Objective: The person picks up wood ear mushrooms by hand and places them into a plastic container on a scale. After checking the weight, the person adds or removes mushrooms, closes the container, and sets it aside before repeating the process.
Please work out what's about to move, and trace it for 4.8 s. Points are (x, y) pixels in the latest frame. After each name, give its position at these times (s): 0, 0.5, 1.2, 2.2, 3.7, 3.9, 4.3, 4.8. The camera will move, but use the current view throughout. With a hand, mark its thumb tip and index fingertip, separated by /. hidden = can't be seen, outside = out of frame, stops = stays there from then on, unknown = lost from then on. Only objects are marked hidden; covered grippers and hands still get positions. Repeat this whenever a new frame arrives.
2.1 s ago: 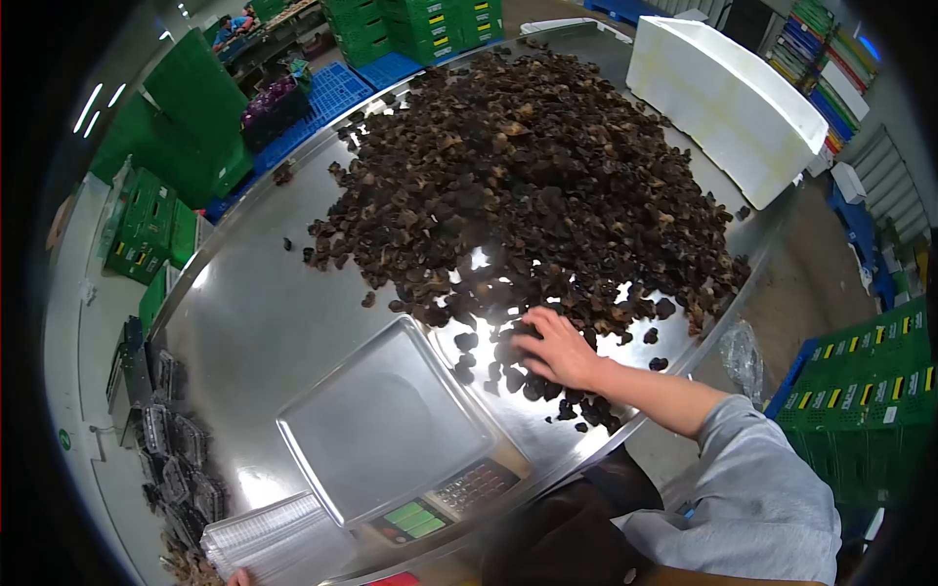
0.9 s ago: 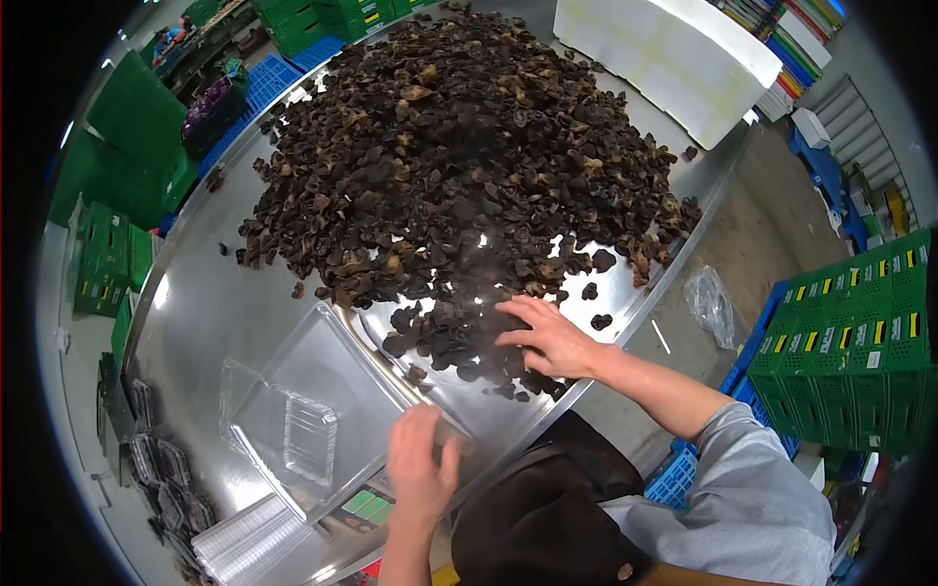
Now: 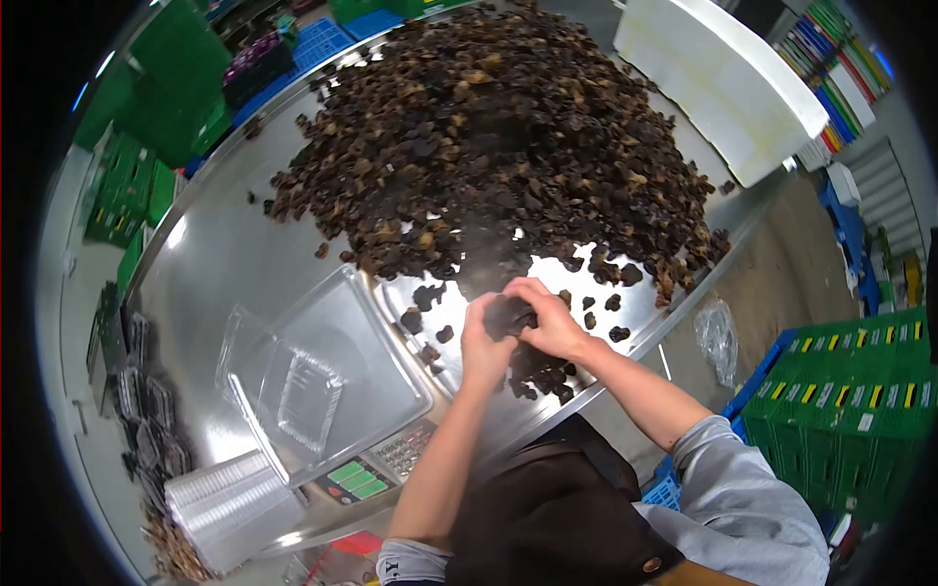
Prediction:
clear plastic clamshell container: (295, 390) (295, 390) (295, 390) (325, 393) hidden hidden hidden hidden
handful of wood ear mushrooms: (509, 316) (269, 404) (303, 410) (311, 400) hidden hidden hidden hidden
left hand: (509, 337)/(494, 297) (293, 413)/(255, 380) (280, 474)/(239, 449) (301, 458)/(314, 449) unknown
right hand: (520, 332)/(507, 297) (295, 401)/(261, 375) (366, 380)/(332, 343) (324, 357)/(312, 328) unknown

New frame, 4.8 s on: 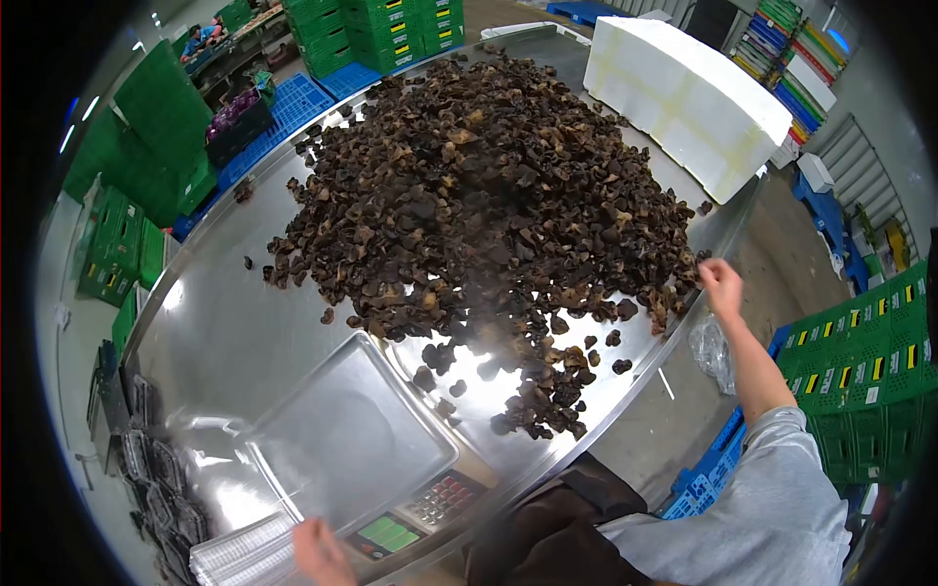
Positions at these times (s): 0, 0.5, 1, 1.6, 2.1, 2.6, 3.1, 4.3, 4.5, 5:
clear plastic clamshell container: (264, 469) (326, 451) stops
left hand: (326, 532)/(315, 522) (384, 513)/(357, 492) (440, 475)/(431, 455) (487, 456)/(479, 438) (507, 446)/(499, 427) (513, 446)/(504, 427) (511, 442)/(505, 424) (527, 436)/(517, 409) (536, 407)/(524, 374) (518, 397)/(497, 366)
right hand: (703, 269)/(702, 268) (478, 241)/(484, 236) (518, 250)/(521, 264) (692, 73)/(669, 68) (539, 197)/(543, 190) (562, 204)/(561, 193) (550, 216)/(549, 212) (597, 154)/(590, 154) (640, 108)/(627, 103) (505, 357)/(492, 337)

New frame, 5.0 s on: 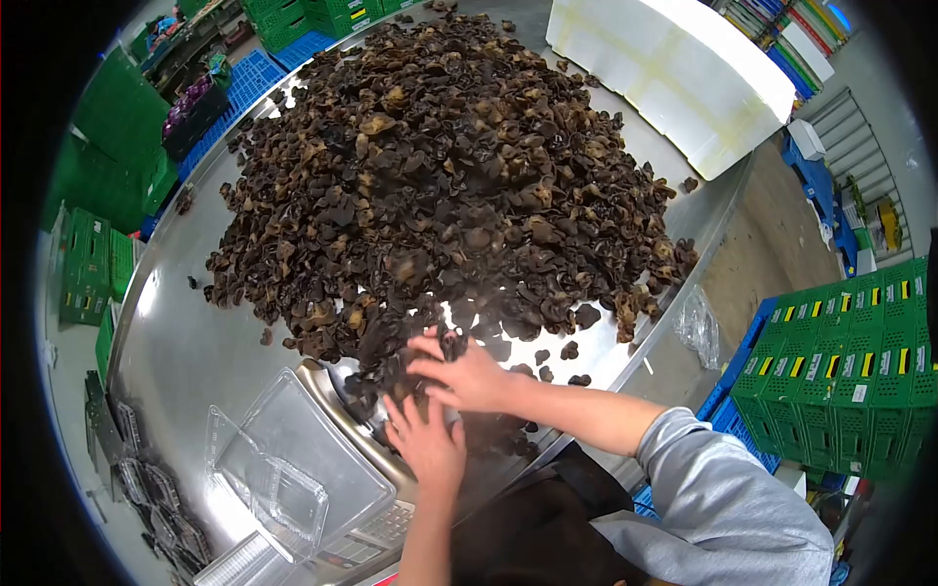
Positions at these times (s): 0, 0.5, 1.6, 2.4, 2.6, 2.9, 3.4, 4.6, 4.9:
clear plastic clamshell container: (278, 489) (278, 489) (278, 489) (278, 489) (278, 489) (278, 489) (278, 489) (276, 518) (265, 534)
handful of wood ear mushrooms: hidden hidden (471, 403) (278, 520) (285, 509) (289, 508) (289, 508) (274, 519) (263, 535)
wood ear mushroom piece: hidden hidden hidden hidden hidden (253, 500) (264, 475) hidden hidden
left hand: (458, 425)/(432, 395) (458, 462)/(429, 432) (471, 442)/(424, 395) (295, 530)/(258, 513) (305, 529)/(260, 514) (307, 534)/(248, 527) (292, 563)/(241, 556) (289, 550)/(291, 537) (302, 550)/(303, 549)
right hand: (438, 388)/(421, 367) (541, 372)/(532, 361) (505, 410)/(465, 361) (291, 523)/(248, 512) (308, 517)/(261, 503) (307, 520)/(256, 497) (275, 485)/(262, 468) (278, 473)/(271, 453) (322, 484)/(316, 471)

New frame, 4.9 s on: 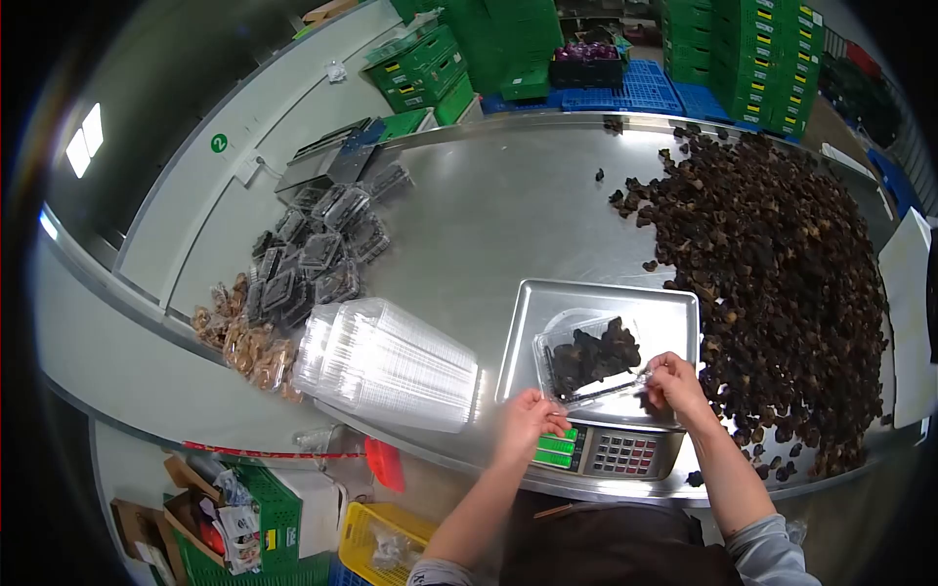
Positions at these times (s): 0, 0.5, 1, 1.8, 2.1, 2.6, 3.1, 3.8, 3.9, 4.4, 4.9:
clear plastic clamshell container: (592, 359) (263, 199) hidden hidden hidden hidden hidden hidden hidden hidden hidden
handful of wood ear mushrooms: (594, 357) (263, 200) hidden hidden hidden hidden hidden hidden hidden hidden hidden
handful of wood ear mushrooms: hidden hidden hidden hidden hidden hidden hidden hidden hidden (765, 424) (750, 406)
left hand: (551, 404)/(550, 404) (303, 269)/(307, 265) (356, 356)/(348, 359) (379, 364)/(372, 362) (586, 401)/(590, 389) (659, 398)/(670, 376) (720, 433)/(731, 417) (744, 391)/(743, 346) (739, 396)/(734, 354) (724, 461)/(740, 422) (748, 424)/(752, 384)
right hand: (650, 379)/(647, 368) (638, 393)/(629, 386) (648, 442)/(637, 433) (771, 463)/(780, 439) (761, 463)/(759, 451) (890, 390)/(893, 381) (907, 383)/(914, 365) (779, 339)/(787, 311) (750, 358)/(759, 332) (781, 442)/(792, 411) (751, 423)/(756, 390)

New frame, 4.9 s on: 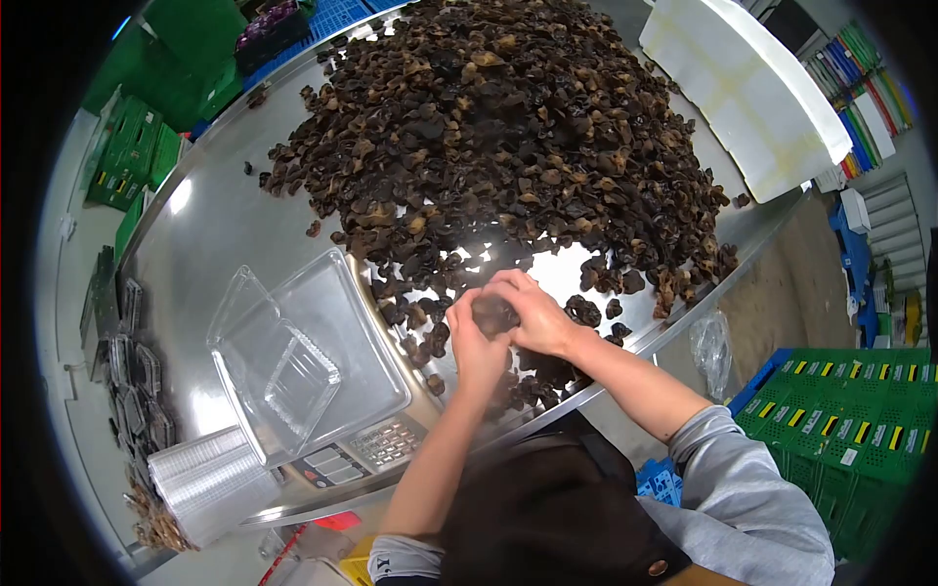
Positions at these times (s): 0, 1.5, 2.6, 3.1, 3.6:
clear plastic clamshell container: (284, 366) (284, 366) (294, 359) (307, 388) (279, 382)
handful of wood ear mushrooms: (494, 314) (305, 376) (305, 376) (304, 388) (281, 386)
left hand: (506, 333)/(478, 290) (233, 442)/(211, 419) (252, 441)/(247, 424) (289, 448)/(287, 442) (235, 458)/(231, 459)
right hand: (511, 329)/(488, 294) (446, 396)/(418, 358) (271, 306)/(274, 274) (331, 378)/(335, 346) (372, 342)/(369, 329)

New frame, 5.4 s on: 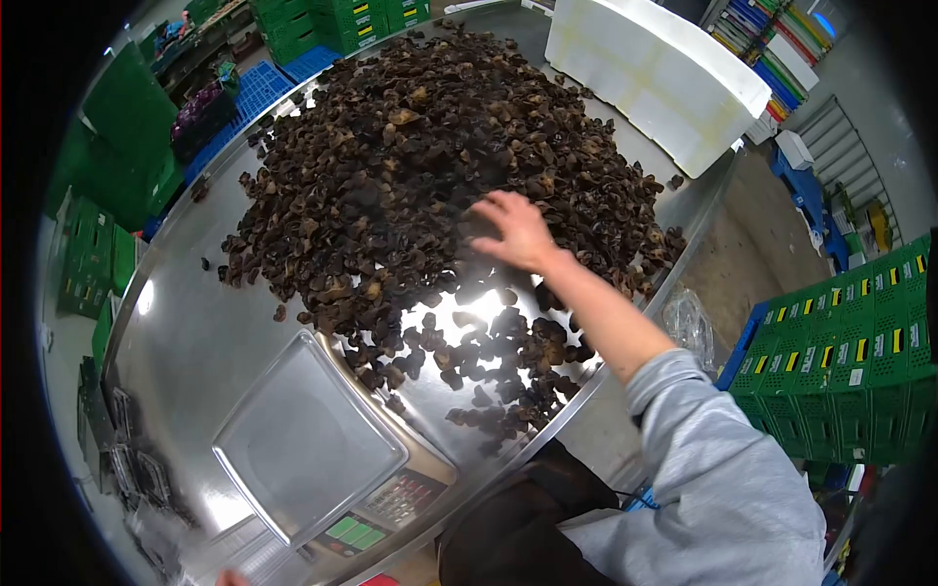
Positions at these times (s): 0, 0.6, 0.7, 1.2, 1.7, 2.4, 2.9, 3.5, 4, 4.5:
clear plastic clamshell container: (188, 545) (298, 441) stops
left hand: (252, 555)/(237, 551) (331, 497)/(303, 477) (337, 499)/(313, 480) (348, 498)/(327, 483) (355, 499)/(341, 486) (445, 489)/(436, 472) (485, 437)/(463, 399) (476, 417)/(431, 371) (475, 432)/(437, 389) (475, 434)/(449, 394)
right hand: (469, 256)/(470, 218) (565, 243)/(561, 230) (575, 245)/(566, 232) (560, 242)/(559, 239) (553, 244)/(553, 241) (731, 291)/(734, 288) (625, 212)/(631, 186) (486, 407)/(467, 392) (597, 260)/(591, 247) (594, 286)/(590, 271)

